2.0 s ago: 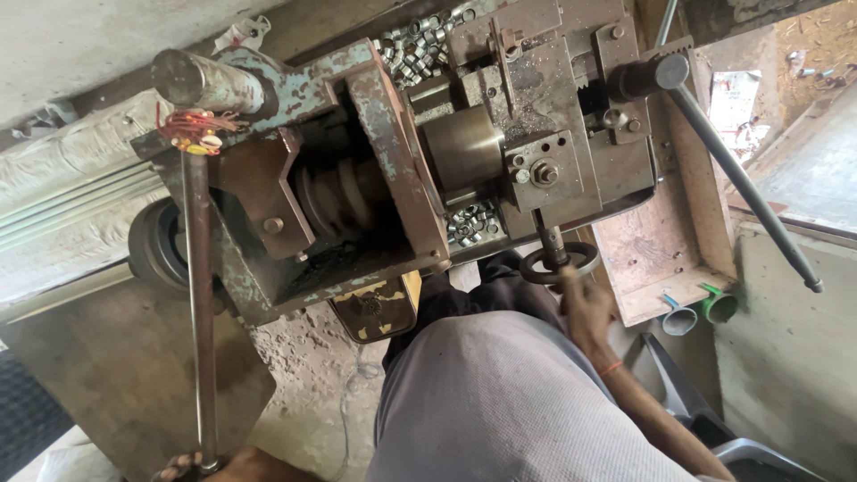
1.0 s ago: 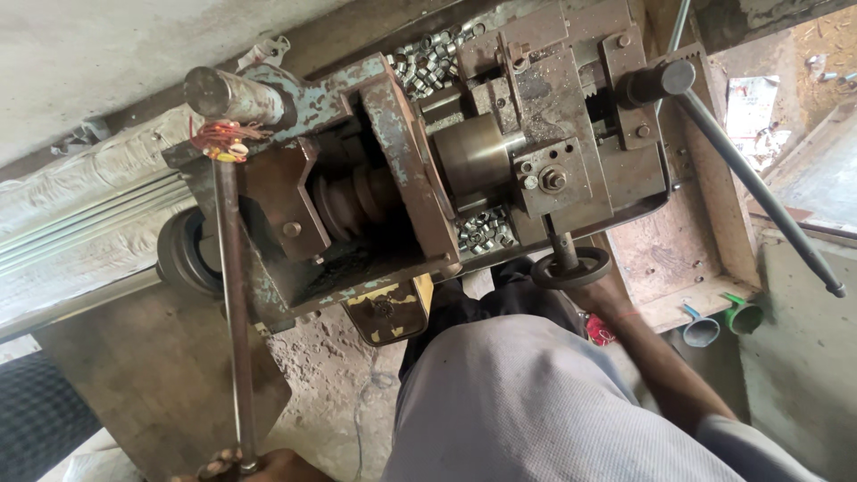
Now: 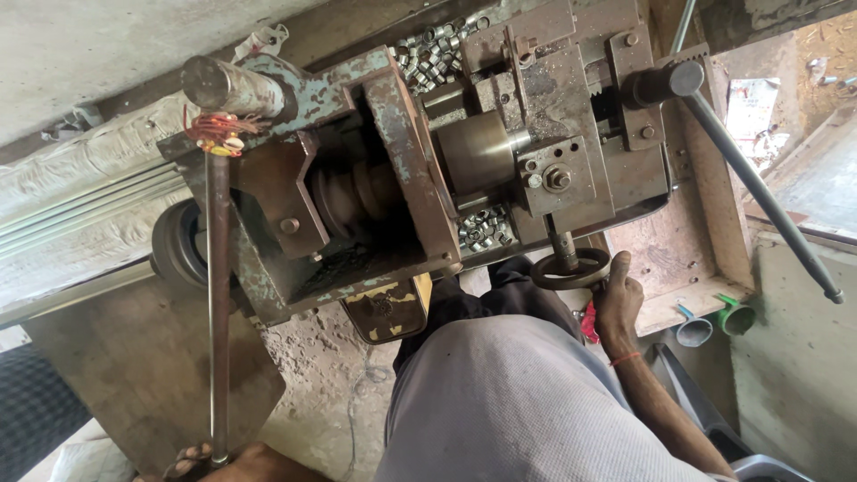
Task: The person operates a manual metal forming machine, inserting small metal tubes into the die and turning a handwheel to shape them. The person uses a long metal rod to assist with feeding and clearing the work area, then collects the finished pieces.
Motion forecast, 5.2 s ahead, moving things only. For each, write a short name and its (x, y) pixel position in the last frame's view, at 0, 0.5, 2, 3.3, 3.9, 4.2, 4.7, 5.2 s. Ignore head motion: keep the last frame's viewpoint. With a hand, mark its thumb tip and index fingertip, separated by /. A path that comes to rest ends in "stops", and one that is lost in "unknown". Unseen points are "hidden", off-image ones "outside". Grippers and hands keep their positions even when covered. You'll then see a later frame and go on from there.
left hand: (197, 429)/(145, 475) (201, 421)/(141, 478) (203, 415)/(137, 472) (240, 395)/(146, 473) (140, 476)/(167, 467) (145, 476)/(155, 461) (147, 471)/(160, 463) (144, 475)/(167, 467)
right hand: (627, 254)/(592, 283) (590, 272)/(578, 298) (547, 282)/(544, 297) (580, 281)/(572, 286) (566, 290)/(556, 279) (548, 282)/(547, 277) (621, 252)/(590, 276) (556, 281)/(554, 298)

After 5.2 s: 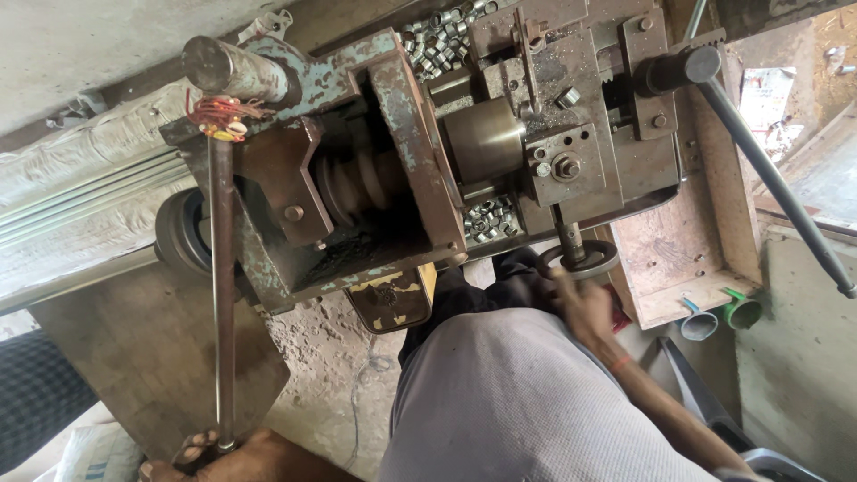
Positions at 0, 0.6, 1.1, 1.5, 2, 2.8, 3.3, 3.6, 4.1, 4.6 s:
left hand: (147, 462)/(170, 454) (174, 448)/(181, 452) (143, 468)/(173, 458) (147, 468)/(174, 456) (147, 466)/(165, 457) (145, 456)/(160, 452) (141, 468)/(172, 455) (145, 469)/(176, 461) stops
right hand: (564, 272)/(560, 289) (572, 270)/(559, 270) (579, 268)/(573, 255) (600, 254)/(578, 275) (634, 242)/(603, 279) (583, 277)/(573, 278) (557, 279)/(553, 274) (570, 265)/(567, 259) (633, 245)/(598, 267) (615, 254)/(593, 285)

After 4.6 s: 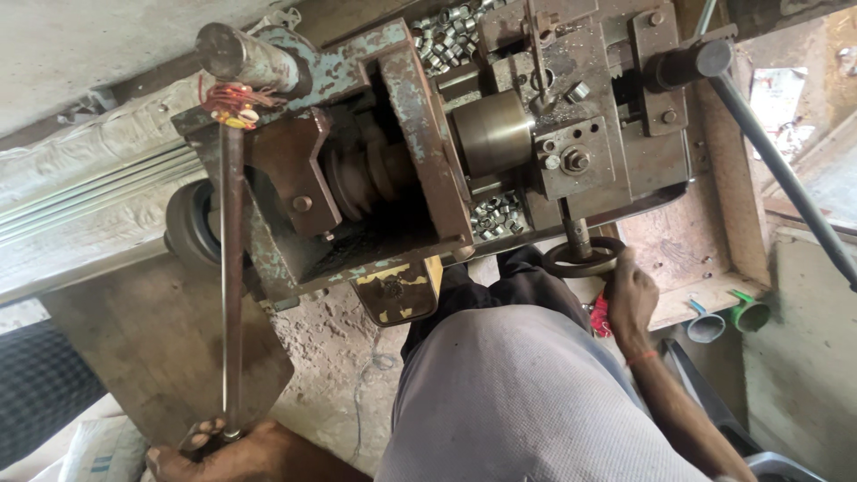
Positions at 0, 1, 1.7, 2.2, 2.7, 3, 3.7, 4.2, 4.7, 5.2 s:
left hand: (154, 456)/(177, 446) (162, 451)/(162, 446) (147, 463)/(172, 445) (147, 460)/(173, 447) (152, 450)/(148, 455) (203, 431)/(170, 446) (147, 457)/(177, 448) (147, 457)/(173, 446) (152, 456)/(181, 446) (211, 429)/(176, 449)
right hand: (621, 252)/(599, 284) (554, 272)/(557, 263) (630, 248)/(598, 270) (638, 241)/(611, 276) (599, 269)/(591, 276) (564, 266)/(550, 259) (558, 269)/(559, 274) (634, 238)/(600, 266) (549, 266)/(551, 266) (575, 272)/(565, 263)

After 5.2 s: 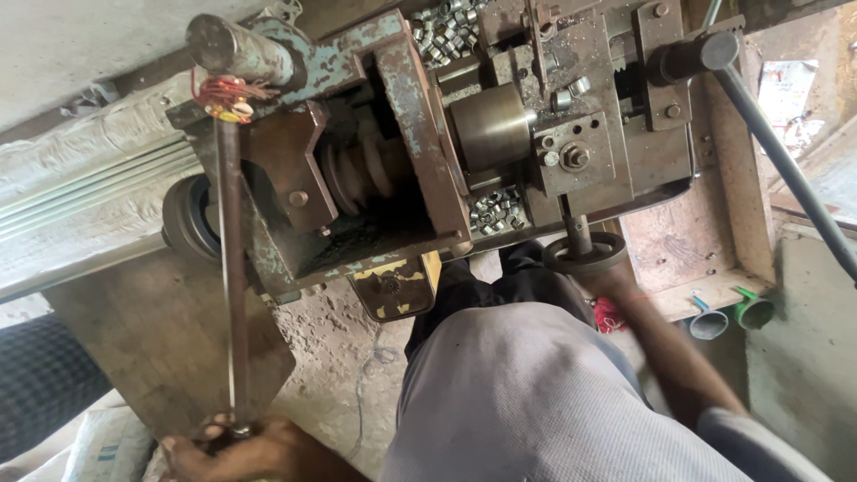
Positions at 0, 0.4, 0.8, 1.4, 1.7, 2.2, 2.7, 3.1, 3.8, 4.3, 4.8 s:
left hand: (211, 423)/(176, 442) (153, 448)/(184, 439) (152, 447)/(183, 439) (154, 448)/(183, 440) (154, 446)/(184, 439) (186, 425)/(162, 440) (151, 446)/(186, 436) (149, 450)/(188, 438) (149, 448)/(186, 441) (151, 446)/(178, 431) (146, 459)/(174, 440)
right hand: (578, 269)/(568, 260) (579, 274)/(567, 271) (591, 256)/(574, 268) (647, 233)/(616, 275) (558, 266)/(558, 275) (557, 273)/(560, 270) (587, 267)/(583, 247) (611, 250)/(587, 269) (628, 244)/(602, 273) (594, 272)/(591, 280) (568, 269)/(555, 257)

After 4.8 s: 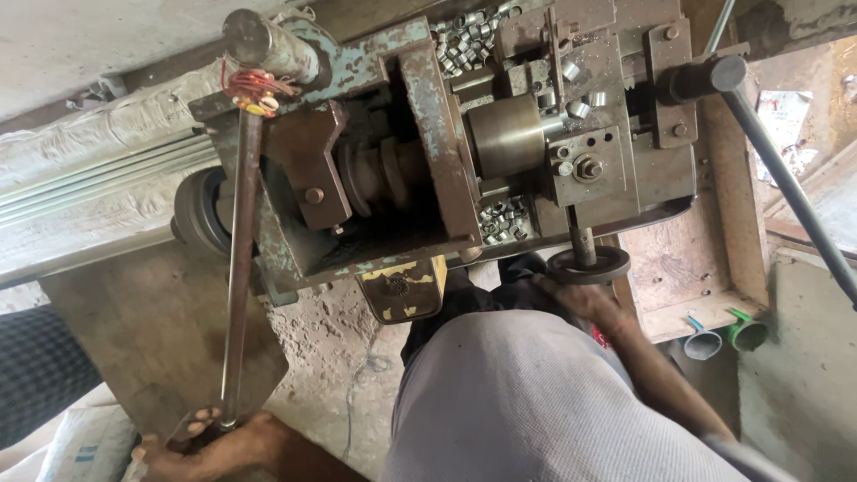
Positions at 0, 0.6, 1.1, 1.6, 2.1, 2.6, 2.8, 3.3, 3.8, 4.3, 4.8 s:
left hand: (144, 449)/(172, 432) (156, 460)/(157, 432) (146, 445)/(180, 431) (147, 449)/(163, 430) (195, 434)/(169, 437) (140, 451)/(160, 429) (142, 451)/(164, 428) (145, 456)/(165, 424) (136, 451)/(162, 423) (169, 451)/(162, 437) (140, 452)/(168, 423)
right hand: (569, 279)/(556, 266) (608, 262)/(587, 282) (652, 247)/(618, 287) (576, 269)/(570, 273) (577, 268)/(566, 258) (588, 270)/(586, 263) (578, 271)/(567, 289) (651, 244)/(616, 283) (576, 263)/(574, 270) (570, 264)/(561, 258) (590, 271)/(588, 268)

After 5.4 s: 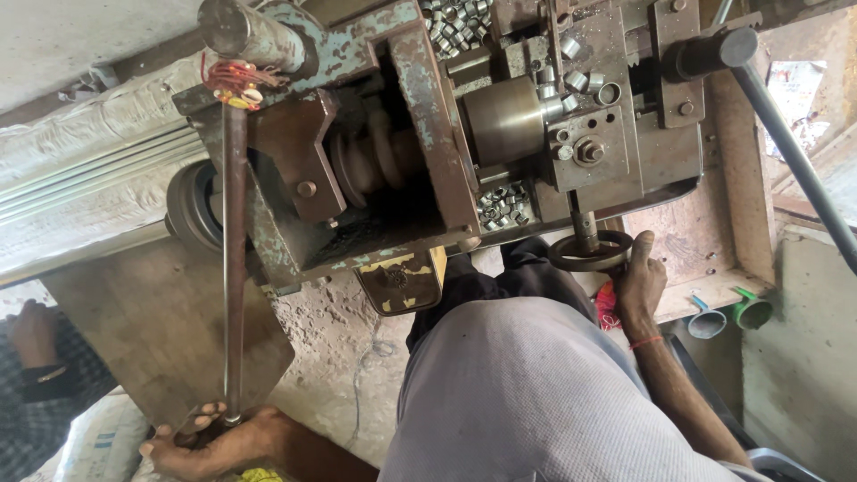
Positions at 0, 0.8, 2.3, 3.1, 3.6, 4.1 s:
left hand: (143, 452)/(168, 424) (141, 449)/(165, 425) (146, 453)/(171, 425) (151, 452)/(169, 427) (155, 454)/(153, 438) (145, 455)/(173, 427)
right hand: (648, 235)/(612, 262) (605, 269)/(597, 271) (652, 237)/(611, 263) (589, 279)/(577, 280) (567, 275)/(569, 269) (595, 260)/(579, 275)

